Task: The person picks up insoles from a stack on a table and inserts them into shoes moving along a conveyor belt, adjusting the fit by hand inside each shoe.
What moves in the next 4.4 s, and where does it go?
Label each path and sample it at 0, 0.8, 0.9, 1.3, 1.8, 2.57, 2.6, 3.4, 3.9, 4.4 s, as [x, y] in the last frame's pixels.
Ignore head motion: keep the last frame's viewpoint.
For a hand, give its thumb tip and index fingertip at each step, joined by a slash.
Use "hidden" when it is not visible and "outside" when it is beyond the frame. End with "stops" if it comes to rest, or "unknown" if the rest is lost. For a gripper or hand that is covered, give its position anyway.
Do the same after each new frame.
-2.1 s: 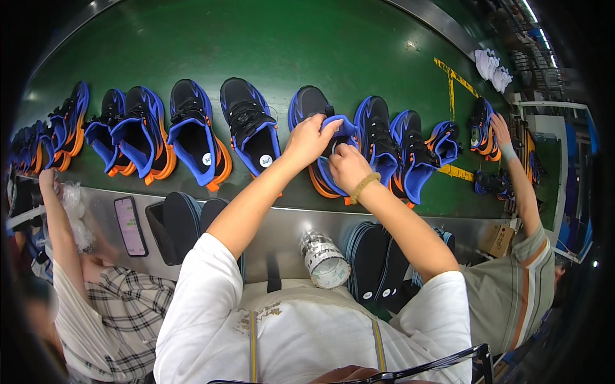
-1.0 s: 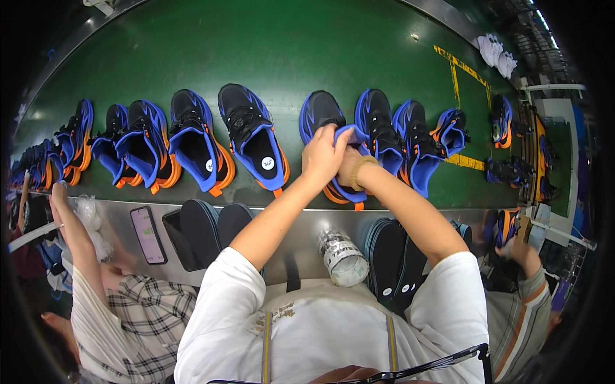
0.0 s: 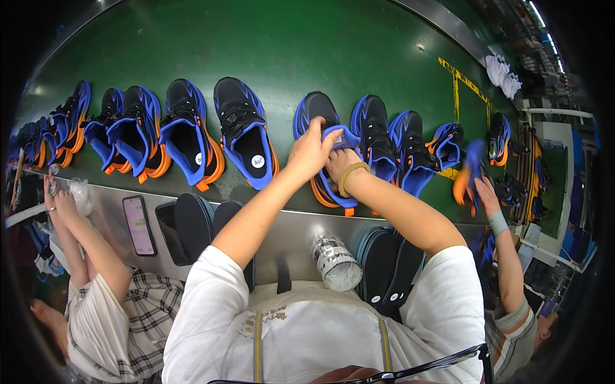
black, blue and orange sneaker: [375, 137] [375, 137] [375, 137] [375, 137] [375, 137] [375, 137] [375, 137] [371, 158] stops
black, blue and orange sneaker: [413, 154] [413, 154] [413, 154] [413, 154] [407, 144] [427, 158] stops
black insole with blue underside: hidden [330, 189] [330, 186] [320, 161] [323, 169] stops
black insole with blue underside: hidden hidden hidden hidden [438, 278] [438, 278] [438, 278] [425, 226] [392, 173] [381, 167]
left hand: [339, 133]/[322, 123] [314, 183]/[323, 165] [310, 174]/[318, 155] [339, 237]/[361, 222] [357, 280]/[364, 272] [363, 279]/[373, 270] [364, 279]/[374, 270] [386, 133]/[374, 127] [390, 144]/[379, 138] [390, 143]/[378, 136]
right hand: [334, 181]/[326, 157] [335, 236]/[340, 227] [331, 233]/[334, 223] [310, 197]/[313, 173] [387, 179]/[395, 173] [415, 251]/[426, 237] [408, 261]/[420, 246] [423, 222]/[419, 222] [381, 187]/[386, 181] [375, 179]/[376, 177]

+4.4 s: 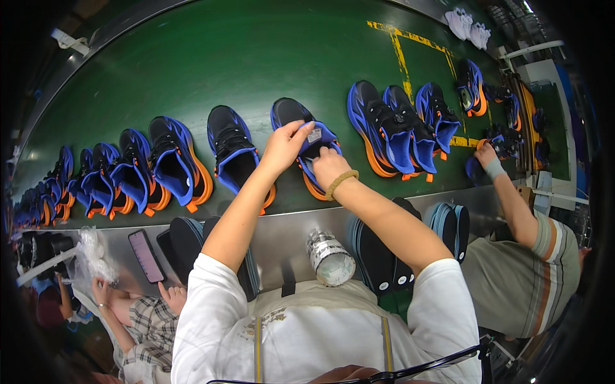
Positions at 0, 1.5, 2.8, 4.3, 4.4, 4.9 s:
black, blue and orange sneaker: [306, 144] [306, 154] [276, 141] stops
black, blue and orange sneaker: [379, 129] [379, 129] [379, 129] [364, 143] stops
black insole with blue underside: [313, 154] [321, 173] hidden [289, 150] stops
black insole with blue underside: hidden [410, 225] hidden [375, 155] [372, 154] [369, 153]
left hand: [310, 125]/[304, 123] [312, 161]/[309, 150] [337, 125]/[329, 116] [387, 126]/[368, 118] [386, 126]/[367, 119] [386, 131]/[372, 126]
right hand: [316, 167]/[320, 165] [340, 217]/[342, 207] [388, 213]/[387, 199] [382, 180]/[384, 172] [382, 171]/[382, 168] [372, 164]/[370, 162]

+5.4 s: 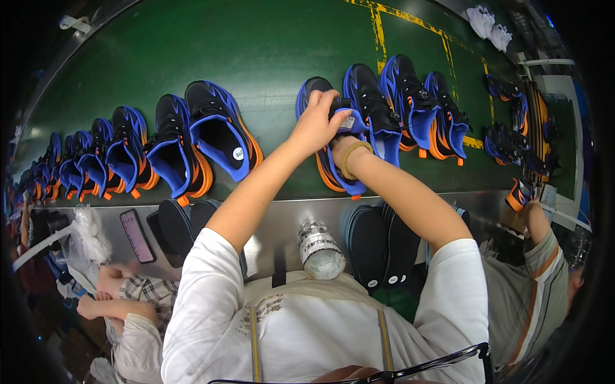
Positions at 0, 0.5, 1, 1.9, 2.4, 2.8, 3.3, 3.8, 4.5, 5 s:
black, blue and orange sneaker: [329, 134] [328, 132] [300, 127] [295, 125] [297, 119] stops
black, blue and orange sneaker: [373, 113] [373, 113] [373, 113] [373, 113] [373, 113] [372, 120] [358, 117] [362, 124] stops
black insole with blue underside: [336, 144] [344, 151] [310, 145] [300, 139] stops
black insole with blue underside: hidden hidden [417, 229] [414, 232] [430, 231] [438, 198] [403, 175] [420, 178] [381, 146] [366, 134]
left hand: [346, 111]/[337, 95] [342, 128]/[345, 119] [297, 117]/[300, 104] [283, 98]/[288, 83] [377, 148]/[370, 114] [385, 128]/[384, 103] [364, 95]/[354, 111] [367, 96]/[359, 109] [372, 102]/[363, 107] [368, 104]/[360, 109]
right hand: [336, 158]/[333, 154] [335, 182]/[341, 174] [319, 194]/[318, 183] [392, 249]/[405, 235] [421, 249]/[434, 238] [431, 189]/[424, 186] [384, 167]/[382, 166] [404, 168]/[401, 167] [380, 161]/[383, 157] [358, 140]/[361, 139]

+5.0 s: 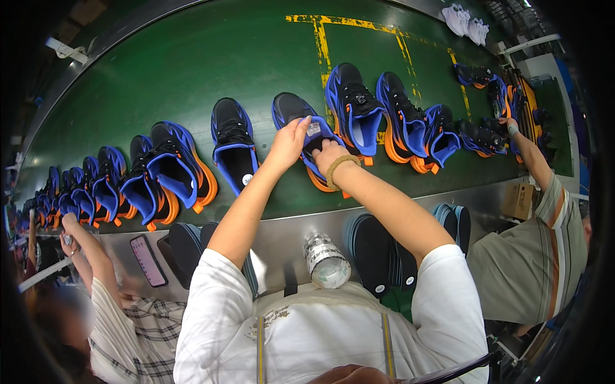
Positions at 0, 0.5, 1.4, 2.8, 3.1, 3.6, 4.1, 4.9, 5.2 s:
black, blue and orange sneaker: [307, 139] [310, 144] [303, 152] [300, 146] stops
black, blue and orange sneaker: [354, 110] [354, 110] [354, 110] [351, 113] [355, 150] stops
black insole with blue underside: [316, 150] [318, 154] [315, 165] [318, 161] stops
black insole with blue underside: hidden hidden [409, 231] [441, 193] [399, 166] [364, 154] stops
left hand: [307, 120]/[305, 126] [305, 124]/[298, 118] [291, 148]/[286, 140] [358, 107]/[352, 88] [374, 131]/[353, 129] [363, 120]/[347, 131] [365, 125]/[354, 135] [368, 125]/[359, 136] [384, 144]/[367, 133]
right hand: [315, 158]/[319, 156] [338, 175]/[330, 167] [326, 211]/[329, 199] [438, 233]/[441, 221] [419, 196]/[423, 195] [359, 172]/[362, 161] [364, 171]/[364, 170] [369, 176]/[353, 164] [354, 165]/[345, 150]

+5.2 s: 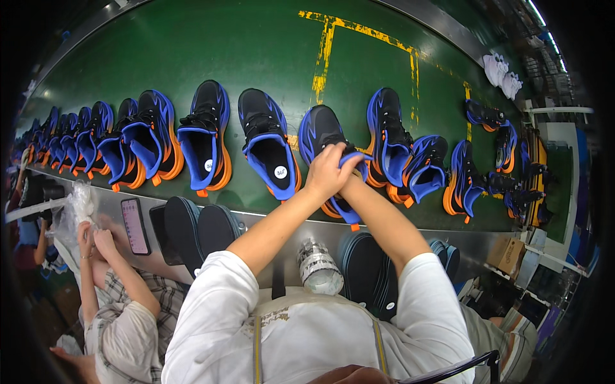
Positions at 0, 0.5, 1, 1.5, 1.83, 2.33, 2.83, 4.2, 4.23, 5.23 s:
black, blue and orange sneaker: [329, 158] [332, 156] [332, 159] [336, 166] [328, 163] [306, 158] stops
black, blue and orange sneaker: [388, 136] [388, 136] [388, 136] [388, 136] [388, 136] [388, 136] [388, 136] [384, 164] [385, 165] [378, 166]
black, blue and orange sneaker: [421, 169] [421, 169] [421, 169] [421, 169] [436, 166] [430, 167] stops
black insole with blue underside: [340, 171] [340, 178] [341, 186] [342, 183] [335, 182] hidden hidden [326, 182] stops
black insole with blue underside: hidden hidden hidden [406, 269] [406, 269] [400, 261] [401, 260] [439, 245] [437, 243] [395, 177]
left hand: [360, 161]/[346, 145] [343, 138]/[325, 130] [333, 149]/[342, 137] [329, 150]/[337, 140] [319, 147]/[328, 139] [347, 154]/[350, 144] [302, 122]/[309, 111] [392, 147]/[380, 158] [393, 147]/[382, 159] [401, 155]/[384, 144]
right hand: [330, 177]/[325, 159] [343, 189]/[341, 182] [344, 224]/[349, 218] [393, 202]/[411, 189] [433, 203]/[441, 197] [388, 269]/[402, 258] [388, 262]/[402, 249] [439, 243]/[435, 242] [435, 239]/[431, 237] [391, 198]/[396, 189]

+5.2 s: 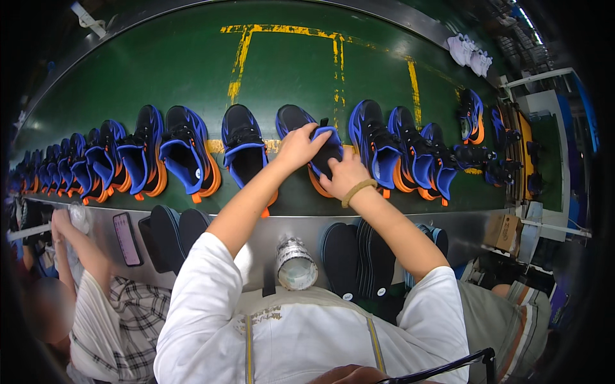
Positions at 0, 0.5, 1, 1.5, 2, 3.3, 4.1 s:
black, blue and orange sneaker: [309, 149] [317, 147] [313, 148] [313, 147] [312, 156] [293, 143] [293, 143]
black, blue and orange sneaker: [375, 144] [375, 144] [375, 144] [375, 144] [375, 144] [364, 145] [357, 153]
black insole with blue underside: [327, 156] [323, 159] [318, 161] [324, 166] [326, 175] [309, 155] [309, 155]
black insole with blue underside: hidden hidden hidden hidden [391, 241] [442, 190] [373, 167]
left hand: [328, 133]/[314, 127] [326, 123]/[325, 134] [321, 126]/[322, 136] [324, 141]/[323, 127] [312, 162]/[312, 153] [383, 154]/[379, 132] [374, 129]/[361, 144]
right hand: [325, 177]/[332, 168] [325, 163]/[326, 163] [330, 183]/[326, 170] [321, 193]/[334, 191] [330, 217]/[332, 209] [437, 234]/[439, 223] [378, 186]/[378, 185]

